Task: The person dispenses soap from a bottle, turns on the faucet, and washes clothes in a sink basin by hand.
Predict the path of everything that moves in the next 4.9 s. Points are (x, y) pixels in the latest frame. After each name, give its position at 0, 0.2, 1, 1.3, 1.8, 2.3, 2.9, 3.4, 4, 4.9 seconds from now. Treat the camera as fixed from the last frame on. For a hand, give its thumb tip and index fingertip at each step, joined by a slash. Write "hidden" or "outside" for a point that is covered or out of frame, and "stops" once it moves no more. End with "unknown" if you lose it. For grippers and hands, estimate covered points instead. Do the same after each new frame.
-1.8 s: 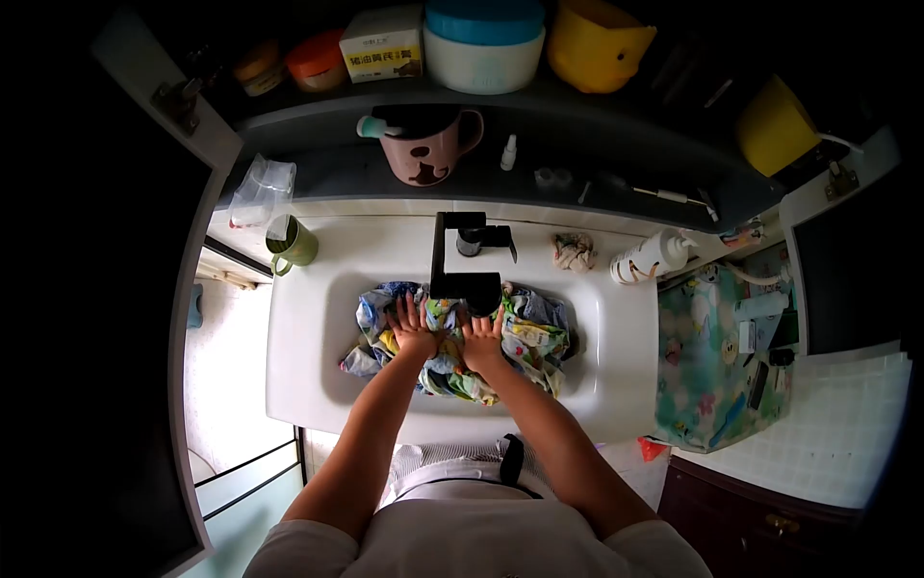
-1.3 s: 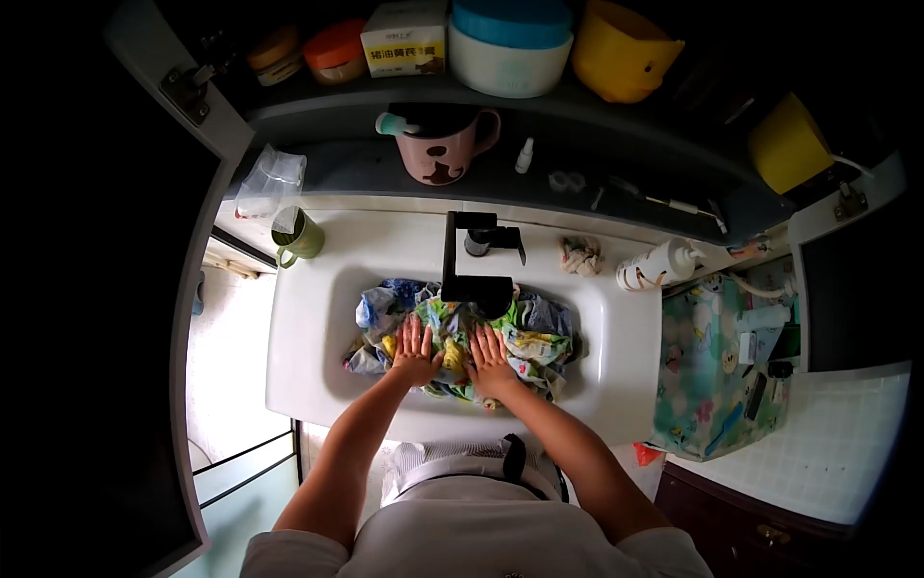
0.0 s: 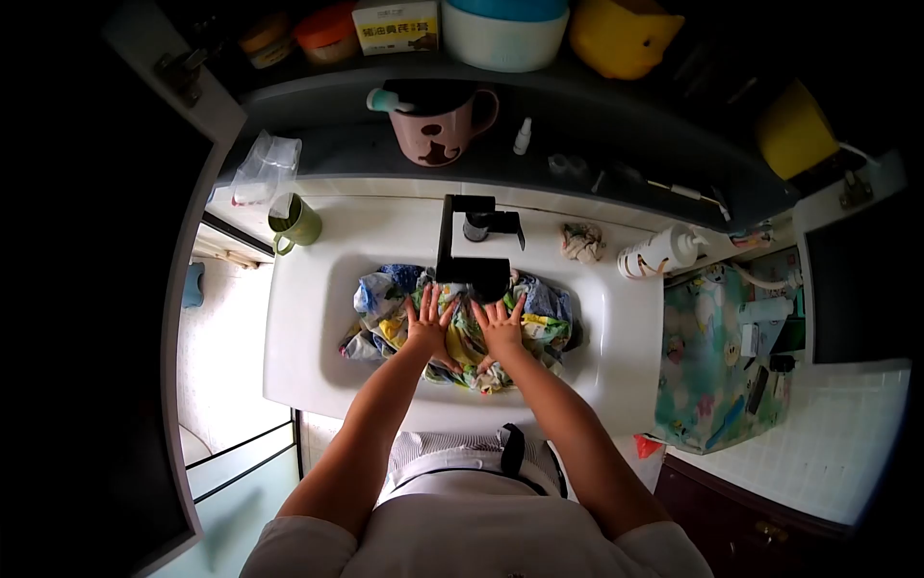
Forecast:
black swivel faucet spout: (461, 256) (461, 256) (461, 256) (434, 245) (428, 236) stops
left hand: (456, 372)/(452, 301) (458, 373)/(451, 303) (460, 375)/(438, 331) (458, 376)/(437, 332) (459, 375)/(437, 334) (459, 375)/(436, 341) (459, 372)/(441, 336) (429, 267)/(443, 266) (432, 274)/(445, 270) (428, 280)/(442, 282)
right hand: (485, 363)/(475, 306) (485, 314)/(504, 291) (553, 252)/(512, 245) (464, 280)/(460, 254) (467, 272)/(455, 265) (439, 276)/(422, 277) (423, 261)/(414, 266) (439, 261)/(438, 267) (444, 276)/(441, 268) (469, 275)/(454, 276)

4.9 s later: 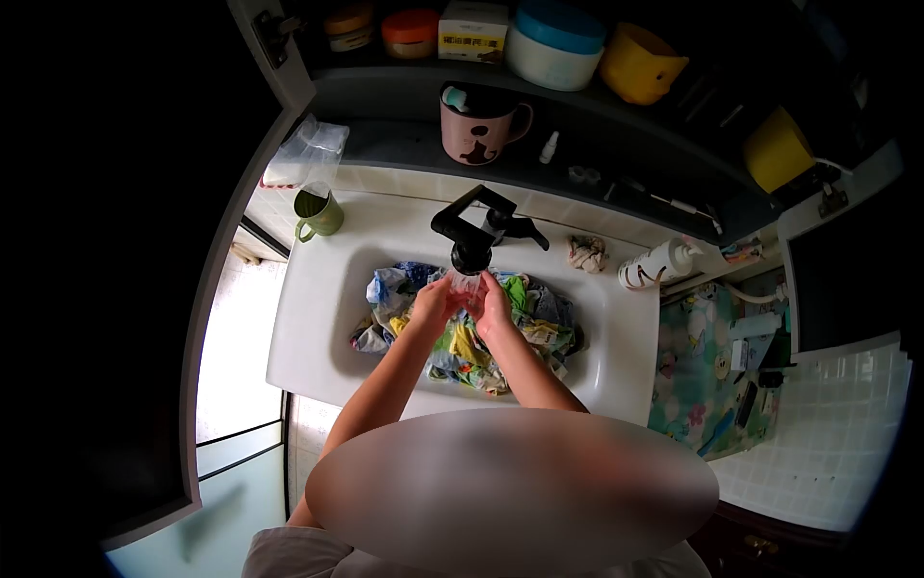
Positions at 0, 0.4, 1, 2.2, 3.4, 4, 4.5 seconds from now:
left hand: (446, 275)/(459, 279) (448, 272)/(461, 273) (435, 274)/(452, 272) (452, 280)/(463, 277) (461, 287)/(461, 286) (435, 277)/(436, 286) (442, 320)/(433, 289)
right hand: (485, 273)/(471, 274) (475, 268)/(460, 264) (464, 272)/(455, 263) (464, 281)/(460, 277) (470, 275)/(467, 277) (531, 263)/(547, 257) (528, 262)/(545, 239)

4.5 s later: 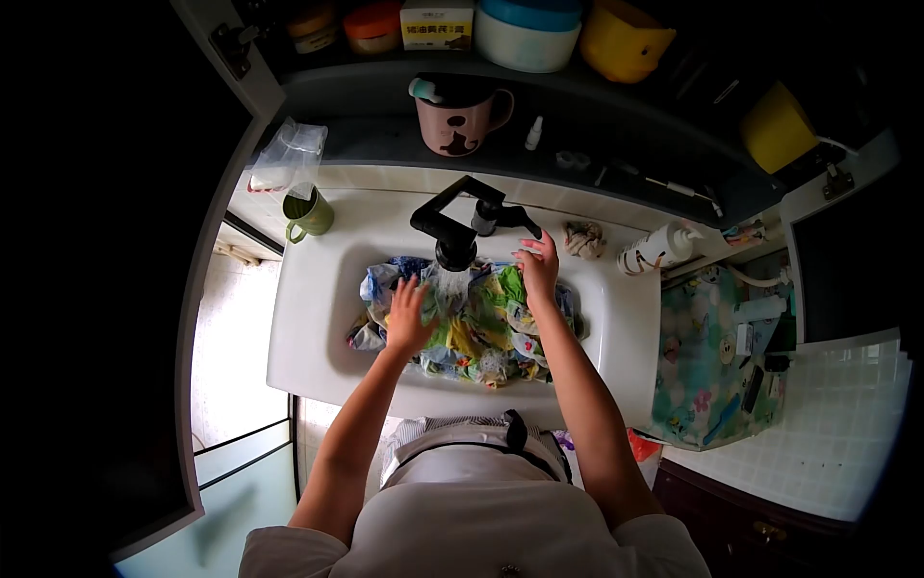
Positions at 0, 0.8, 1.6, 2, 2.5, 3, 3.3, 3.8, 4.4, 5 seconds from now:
colorful patterned wet clothes: (463, 321) (464, 322) (464, 321) (463, 322) (482, 328) (470, 324) stops
left hand: (436, 314)/(426, 283) (448, 362)/(441, 297) (446, 365)/(441, 303) (440, 345)/(415, 300) (436, 339)/(437, 325) (493, 297)/(506, 314) (473, 305)/(479, 319) (467, 315)/(464, 279) (464, 318)/(461, 289) (462, 329)/(462, 316)
right hand: (521, 252)/(538, 227) (443, 336)/(451, 299) (450, 344)/(457, 304) (471, 344)/(488, 329) (614, 308)/(605, 307) (503, 287)/(502, 306) (483, 307)/(492, 324) (474, 322)/(481, 294) (475, 330)/(477, 303) (491, 319)/(486, 304)

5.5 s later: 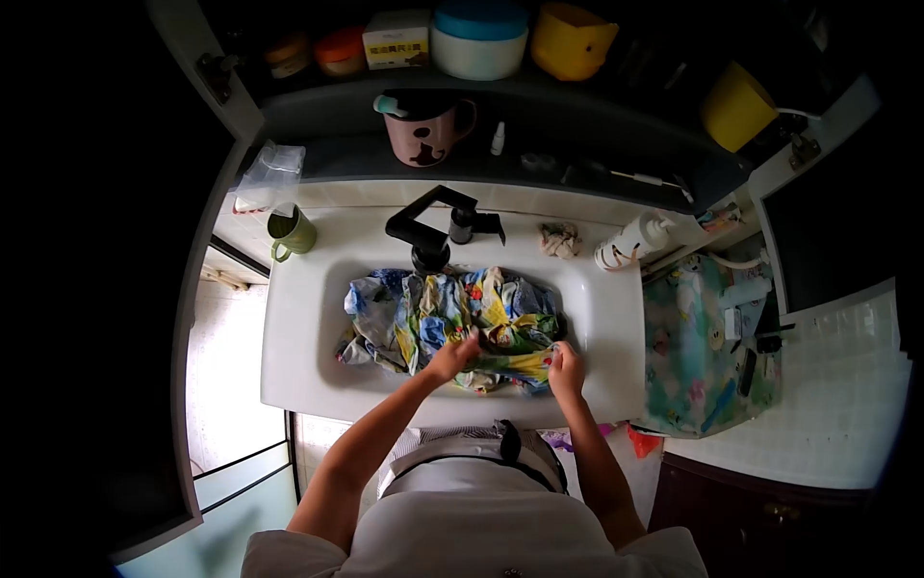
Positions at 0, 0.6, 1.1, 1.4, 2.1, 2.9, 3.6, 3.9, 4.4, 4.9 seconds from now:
left hand: (475, 340)/(473, 355) (462, 337)/(463, 329) (443, 307)/(441, 308) (439, 300)/(437, 300) (477, 302)/(473, 310) (474, 352)/(463, 302) (473, 358)/(459, 311) unknown
right hand: (557, 352)/(554, 343) (509, 334)/(517, 333) (580, 268)/(572, 278) (489, 334)/(498, 319) (489, 290)/(489, 292) (474, 338)/(479, 300) (470, 343)/(474, 306) (474, 360)/(483, 320) (488, 380)/(489, 342) (495, 365)/(495, 344)

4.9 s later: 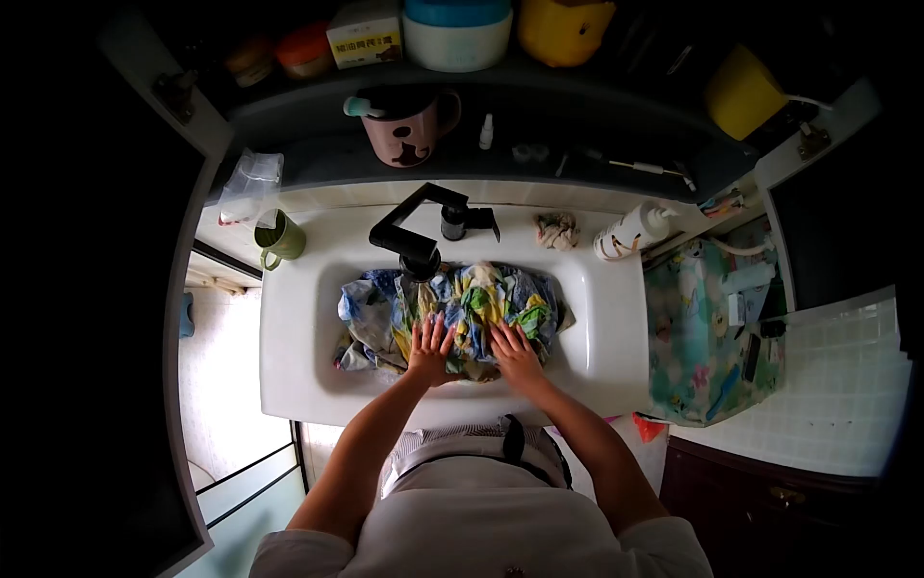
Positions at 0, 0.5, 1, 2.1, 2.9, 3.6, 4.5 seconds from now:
colorful patterned wet clothes: (450, 321) (450, 331) (469, 346) (451, 322) (452, 322) (450, 322) (454, 332)
left hand: (462, 379)/(451, 325) (467, 352)/(451, 299) (510, 346)/(506, 328) (432, 292)/(408, 266) (463, 324)/(442, 285) (443, 347)/(434, 298) (443, 345)/(439, 313)
right hand: (496, 364)/(495, 342) (526, 332)/(521, 337) (634, 315)/(624, 301) (473, 305)/(484, 275) (460, 331)/(462, 301) (462, 341)/(459, 313) (489, 335)/(493, 330)

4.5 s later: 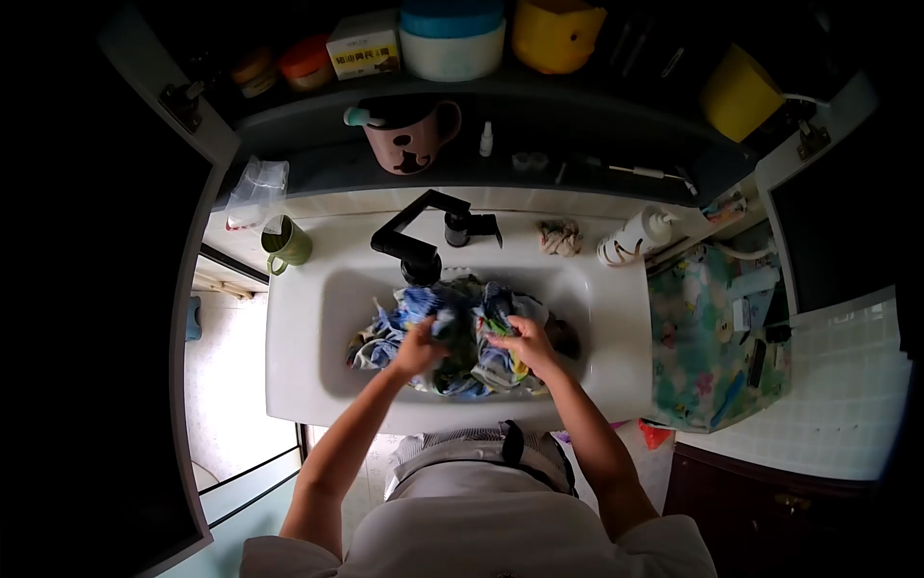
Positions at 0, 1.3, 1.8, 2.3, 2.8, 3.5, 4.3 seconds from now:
left hand: (445, 350)/(443, 318) (454, 343)/(477, 283) (457, 383)/(463, 306) (459, 375)/(464, 304) (450, 369)/(450, 335) (416, 343)/(388, 325) (421, 342)/(410, 305)
right hand: (491, 341)/(494, 335) (467, 355)/(489, 300) (469, 376)/(490, 317) (468, 379)/(488, 318) (442, 312)/(470, 291) (454, 398)/(445, 385) (413, 381)/(418, 373)

